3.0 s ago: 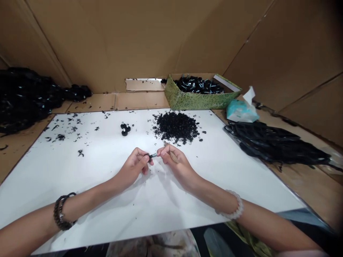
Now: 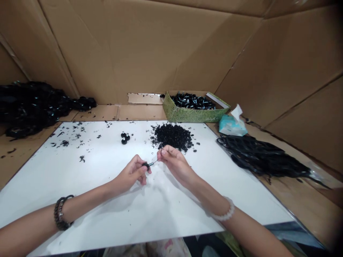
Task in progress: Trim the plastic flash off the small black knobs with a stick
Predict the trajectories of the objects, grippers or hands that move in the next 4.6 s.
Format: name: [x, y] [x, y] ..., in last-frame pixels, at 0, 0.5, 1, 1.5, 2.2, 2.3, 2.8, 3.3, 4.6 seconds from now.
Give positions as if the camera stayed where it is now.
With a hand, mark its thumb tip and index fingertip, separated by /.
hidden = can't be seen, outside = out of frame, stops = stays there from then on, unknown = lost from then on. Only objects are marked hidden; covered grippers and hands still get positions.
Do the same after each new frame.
pointed wooden stick: [169, 153] [209, 135] [167, 155] [164, 157] [180, 142] [173, 151] [164, 157] [165, 161] [227, 131]
right hand: [161, 150]/[164, 156] [197, 132]/[202, 139] [153, 163]/[149, 162] [153, 168]/[152, 170] [169, 146]/[171, 150] [159, 155]/[160, 156] [152, 167]/[149, 167] [154, 160]/[156, 163] [201, 130]/[197, 124]

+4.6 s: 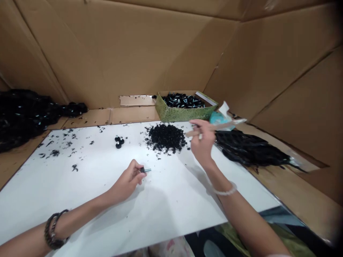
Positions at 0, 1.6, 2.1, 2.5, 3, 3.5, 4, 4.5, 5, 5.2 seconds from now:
pointed wooden stick: [215, 128] [218, 118] [201, 128] [200, 132] [191, 134] [175, 141] [158, 157] [166, 178] [165, 184] [164, 184]
small black knob: [117, 139] [117, 139] [117, 139] [117, 139] [117, 140] [133, 153] [144, 168] [139, 163] stops
right hand: [192, 128]/[188, 123] [208, 114]/[206, 126] [192, 128]/[194, 137] [191, 130]/[193, 139] [184, 134]/[186, 142] [167, 143]/[169, 150] [151, 166]/[146, 162] [166, 181]/[156, 170] [163, 183]/[156, 184] [162, 183]/[156, 185]

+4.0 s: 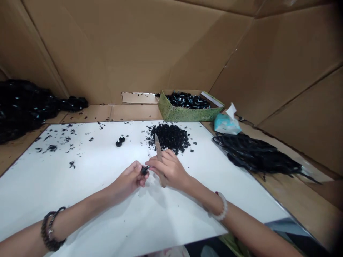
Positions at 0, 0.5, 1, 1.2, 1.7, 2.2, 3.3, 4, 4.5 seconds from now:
pointed wooden stick: [160, 158] [169, 183] [167, 189] [166, 188] [166, 192] [163, 192] [159, 194] [166, 153] [163, 164]
small black knob: [145, 170] [139, 164] [139, 164] [138, 164] [138, 166] [138, 164] [137, 164] [142, 169] [145, 173]
left hand: [142, 162]/[142, 171] [139, 164]/[138, 171] [140, 163]/[138, 171] [140, 163]/[138, 170] [140, 163]/[139, 171] [142, 164]/[137, 167] [140, 163]/[136, 167] [144, 169]/[142, 171] [147, 175]/[145, 176]
right hand: [152, 168]/[147, 164] [169, 186]/[158, 174] [165, 188]/[158, 189] [164, 187]/[158, 189] [163, 188]/[156, 189] [161, 187]/[155, 191] [152, 185]/[155, 194] [165, 164]/[159, 156] [152, 173]/[151, 173]

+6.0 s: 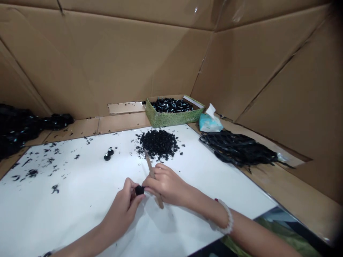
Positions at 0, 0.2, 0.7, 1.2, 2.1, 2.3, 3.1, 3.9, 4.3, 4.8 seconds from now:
pointed wooden stick: [153, 179] [154, 180] [154, 179] [156, 174] [161, 167] [165, 160] [193, 133] [157, 168] [154, 169] [155, 170]
small black knob: [139, 190] [140, 190] [140, 192] [138, 185] [134, 179] stops
left hand: [141, 193]/[136, 194] [141, 193]/[136, 195] [140, 194]/[142, 195] [136, 185]/[137, 182] [134, 181]/[134, 179] [134, 179]/[134, 178] [133, 179]/[134, 180] [131, 174]/[135, 185] stops
right hand: [145, 188]/[147, 186] [146, 187]/[147, 186] [149, 189]/[149, 190] [144, 182]/[148, 183] [154, 167]/[159, 170] [160, 159]/[164, 161] [198, 131]/[204, 133] [145, 177]/[141, 178] [142, 177]/[136, 176] [143, 180]/[140, 182]

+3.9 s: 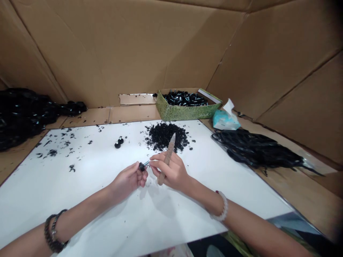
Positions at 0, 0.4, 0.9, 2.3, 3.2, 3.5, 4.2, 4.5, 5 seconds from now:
pointed wooden stick: [167, 158] [163, 159] [164, 161] [164, 162] [189, 145] [171, 153] [165, 161] [164, 163] [169, 163]
small black knob: [143, 166] [142, 167] [143, 167] [143, 168] [143, 167] [145, 169] [147, 170] [147, 173] [145, 169]
left hand: [141, 162]/[144, 172] [140, 160]/[145, 172] [141, 161]/[145, 173] [143, 161]/[143, 171] [143, 167]/[142, 171] [147, 171]/[143, 170] [147, 172]/[145, 173] [148, 176]/[147, 173] [146, 171]/[144, 171]
right hand: [154, 166]/[151, 166] [152, 166]/[146, 164] [153, 169]/[150, 171] [150, 171]/[150, 175] [176, 144]/[183, 144] [156, 161]/[155, 158] [154, 172]/[149, 168] [153, 172]/[152, 172] [157, 159]/[160, 166]

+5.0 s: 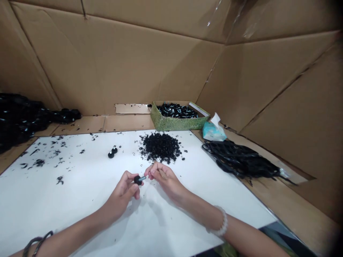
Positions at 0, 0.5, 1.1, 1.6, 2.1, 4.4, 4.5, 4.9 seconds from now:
pointed wooden stick: [162, 173] [211, 138] [157, 189] [195, 141] [187, 144] [173, 217] [173, 215] [171, 208]
small black knob: [138, 180] [129, 171] [143, 194] hidden hidden hidden hidden hidden
small black knob: [111, 155] [111, 155] [111, 155] [111, 155] [111, 155] [139, 185] [139, 185] [144, 193]
left hand: [139, 182]/[137, 182] [131, 170]/[128, 176] [141, 195]/[144, 192] [138, 186]/[145, 186] [113, 156]/[109, 150] [140, 178]/[132, 188] [140, 179]/[132, 188] [147, 196]/[136, 193]
right hand: [150, 170]/[153, 177] [187, 141]/[182, 136] [145, 202]/[154, 199] [188, 138]/[186, 139] [178, 145]/[178, 150] [189, 252]/[164, 225] unknown

